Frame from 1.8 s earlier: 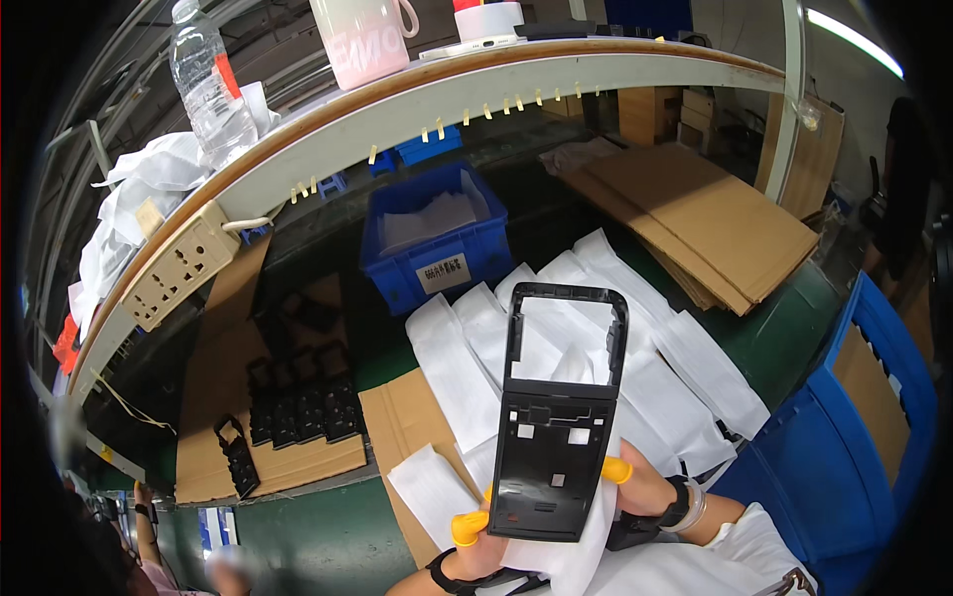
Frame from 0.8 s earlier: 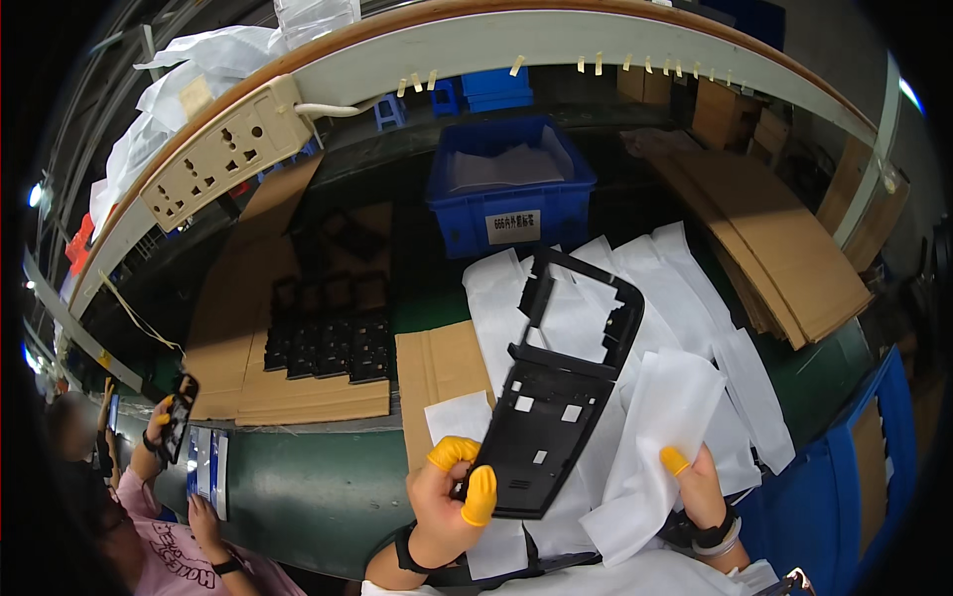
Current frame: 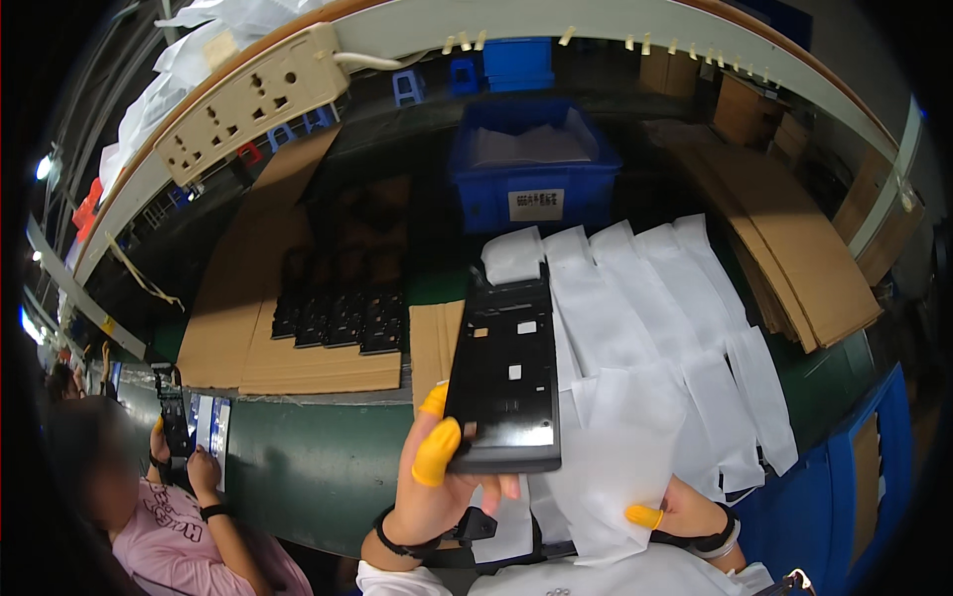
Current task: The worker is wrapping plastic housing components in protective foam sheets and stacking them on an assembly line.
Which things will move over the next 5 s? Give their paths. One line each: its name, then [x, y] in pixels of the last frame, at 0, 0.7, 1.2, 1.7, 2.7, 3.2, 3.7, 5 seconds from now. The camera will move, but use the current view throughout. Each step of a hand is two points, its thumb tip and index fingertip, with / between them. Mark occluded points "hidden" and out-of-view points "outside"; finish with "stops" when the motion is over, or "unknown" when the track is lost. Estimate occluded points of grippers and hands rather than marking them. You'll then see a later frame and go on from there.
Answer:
black plastic housing: [506, 365] [266, 335] [264, 356] stops
white foam sheet: [618, 462] [688, 455] [669, 435] [664, 440] [633, 350] [578, 350] [542, 311] [564, 288]
left hand: [445, 420]/[480, 379] [289, 378]/[276, 360] [352, 361]/[336, 343] [458, 489]/[475, 470] [610, 533]/[636, 513] [693, 473]/[726, 446] [723, 456]/[741, 432] [663, 465]/[686, 443]
right hand: [628, 511]/[625, 462] [736, 457]/[709, 442] [704, 450]/[695, 422] [702, 453]/[727, 407] [680, 430]/[669, 397] [592, 407]/[581, 382] [582, 375]/[569, 342] [595, 333]/[583, 311]

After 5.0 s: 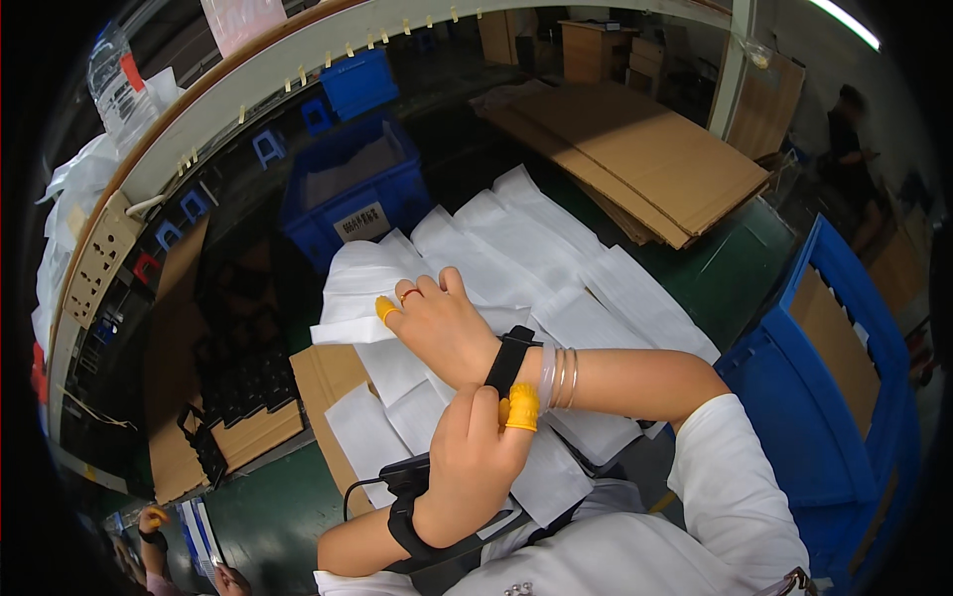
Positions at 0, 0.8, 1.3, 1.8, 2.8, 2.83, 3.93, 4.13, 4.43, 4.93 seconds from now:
white foam sheet: [369, 295] [371, 294] [416, 295] [412, 310] [414, 351] [412, 351] [389, 363] [397, 356] [401, 359] [411, 316]
left hand: [510, 423]/[515, 396] [511, 416]/[508, 394] [505, 350]/[505, 342] [505, 364]/[511, 338] [447, 343]/[443, 330] [446, 341]/[443, 329] [449, 349]/[448, 331] [437, 354]/[437, 341] [430, 342]/[429, 332] [394, 314]/[393, 305]
right hand: [414, 323]/[395, 308] [372, 363]/[363, 355] [399, 414]/[391, 403] [419, 403]/[409, 390] [400, 490]/[370, 483] [396, 488]/[368, 480] [358, 392]/[353, 376] [362, 418]/[357, 402] [397, 461]/[375, 439] [413, 469]/[392, 425]

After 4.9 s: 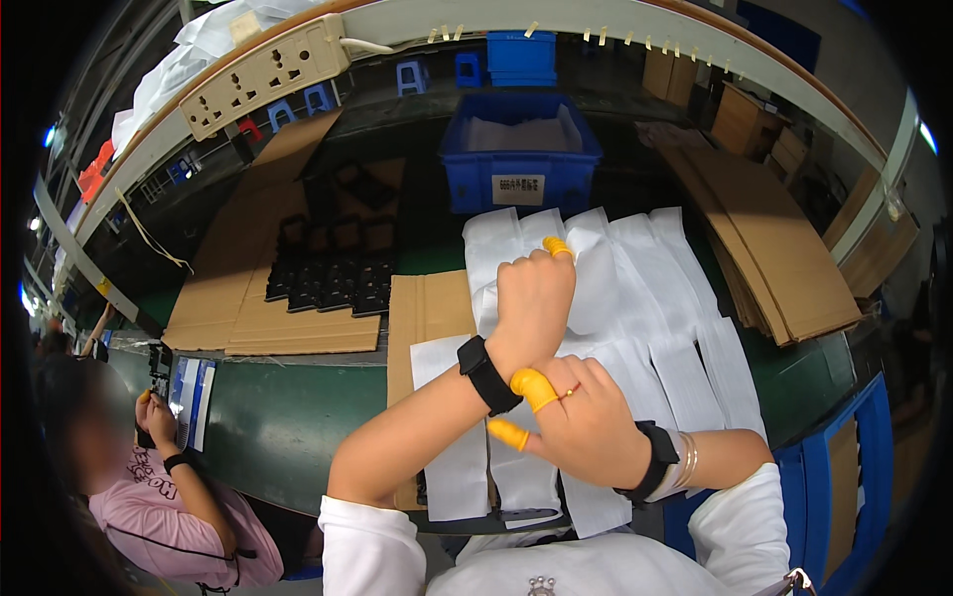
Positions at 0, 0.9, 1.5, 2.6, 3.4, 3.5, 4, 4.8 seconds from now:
black plastic housing: hidden hidden hidden hidden [440, 412] [399, 310] [570, 351] [488, 358]
white foam sheet: [558, 295] [543, 181] [583, 199] [598, 354] [562, 382] [546, 393] [573, 468] hidden
white foam sheet: [450, 429] [450, 429] [450, 429] [450, 429] [425, 385] [442, 317] [548, 394] [575, 393]
left hand: [543, 286]/[547, 277] [509, 188]/[502, 170] [548, 207]/[538, 188] [458, 381]/[472, 320] [412, 412]/[424, 362] [411, 380]/[410, 332] [556, 395]/[524, 331] [478, 433]/[545, 424]
right hand: [512, 437]/[524, 389] [495, 386]/[493, 338] [521, 359]/[523, 323] [634, 358]/[636, 308] [605, 409]/[576, 390] [602, 408]/[573, 391] [584, 406]/[565, 399] [608, 408]/[617, 338]

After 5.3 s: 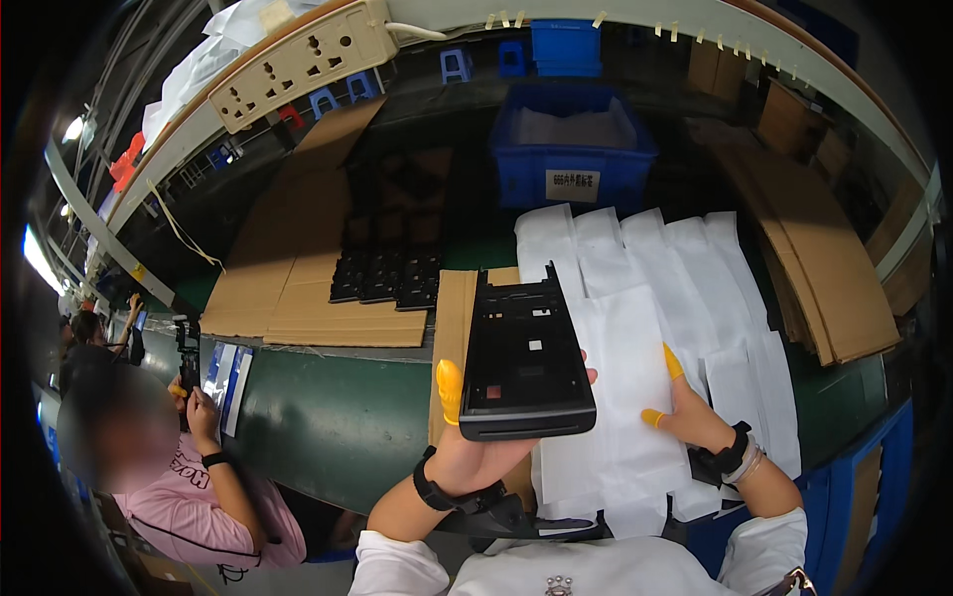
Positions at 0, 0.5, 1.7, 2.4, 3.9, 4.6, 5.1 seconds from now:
black plastic housing: [524, 352] [504, 339] [526, 354] [312, 292] stops
black plastic housing: hidden hidden hidden hidden [685, 364] [695, 371] [633, 360]
white foam sheet: [610, 402] [607, 400] [626, 398] [667, 421] [617, 387] hidden hidden
white foam sheet: [549, 265] [549, 265] [549, 265] [549, 265] [687, 403] [656, 377] [657, 403]
left hand: [476, 374]/[555, 335] [437, 340]/[526, 316] [485, 368]/[521, 334] [428, 295]/[422, 272] [625, 441]/[628, 390] [648, 460]/[641, 409] [609, 430]/[608, 379]
right hand: [649, 416]/[661, 344] [650, 415]/[663, 343] [680, 408]/[697, 336] [712, 458]/[701, 438] [706, 432]/[670, 413] [712, 434]/[667, 421] [661, 457]/[664, 425]

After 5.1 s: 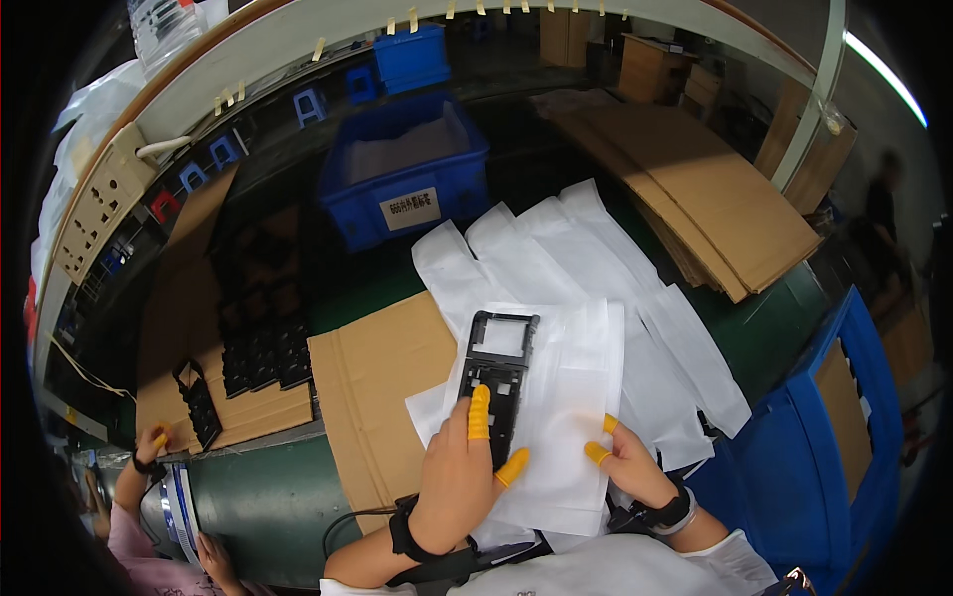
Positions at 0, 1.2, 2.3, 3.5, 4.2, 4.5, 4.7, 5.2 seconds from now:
black plastic housing: [493, 387] [453, 371] [196, 383] stops
black plastic housing: hidden hidden hidden [561, 362] [521, 404] [514, 406] [496, 411] [406, 397]
white foam sheet: [551, 410] [535, 434] [558, 382] [468, 402] hidden hidden hidden hidden
white foam sheet: [432, 420] hidden [472, 460] [547, 419] [535, 424] [524, 421] [535, 423] [540, 422]
left hand: [511, 451]/[487, 404] [380, 371]/[414, 349] [432, 478]/[461, 458] [526, 469]/[506, 443] [507, 484]/[507, 465] [424, 431]/[405, 405] [489, 472]/[466, 428] [422, 482]/[382, 417]
right hand: [585, 452]/[577, 420] [593, 451]/[571, 426] [622, 430]/[605, 399] [579, 448]/[564, 443] [573, 453]/[566, 448] [577, 451]/[570, 444] [576, 455]/[569, 446] [601, 441]/[596, 405]

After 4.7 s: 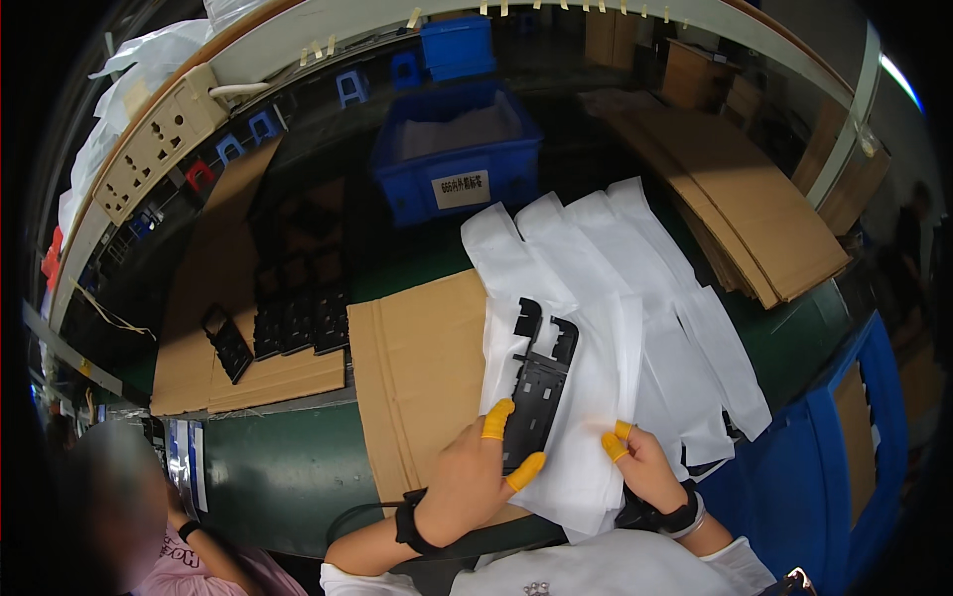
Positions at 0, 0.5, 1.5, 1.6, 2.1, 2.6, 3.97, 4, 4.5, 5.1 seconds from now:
black plastic housing: [538, 387] [451, 363] [453, 370] [411, 370] [230, 358] [211, 331] [232, 357] stops
black plastic housing: hidden hidden hidden hidden hidden hidden [434, 292] [429, 309] [595, 350] [604, 390]
white foam sheet: [566, 410] [571, 408] [559, 411] [559, 413] [556, 410] [557, 406] [577, 406] [576, 405] [527, 356] [508, 399]
white foam sheet: [505, 259] [505, 259] [505, 259] [505, 259] [505, 259] [505, 259] [410, 306] [421, 309] [636, 365] [590, 394]
left hand: [521, 450]/[503, 404] [460, 451]/[426, 384] [444, 377]/[453, 354] [416, 384]/[412, 354] [256, 392]/[247, 380] [235, 357]/[228, 357] [432, 319]/[400, 294] [432, 313]/[407, 290] [550, 459]/[548, 369] [601, 499]/[597, 441]
right hand: [603, 444]/[597, 435] [630, 431]/[628, 395] [607, 449]/[595, 428] [611, 449]/[599, 428] [617, 448]/[602, 428] [618, 446]/[603, 427] [627, 451]/[611, 428] [626, 449]/[610, 427] [625, 448]/[603, 440] [613, 447]/[607, 426]

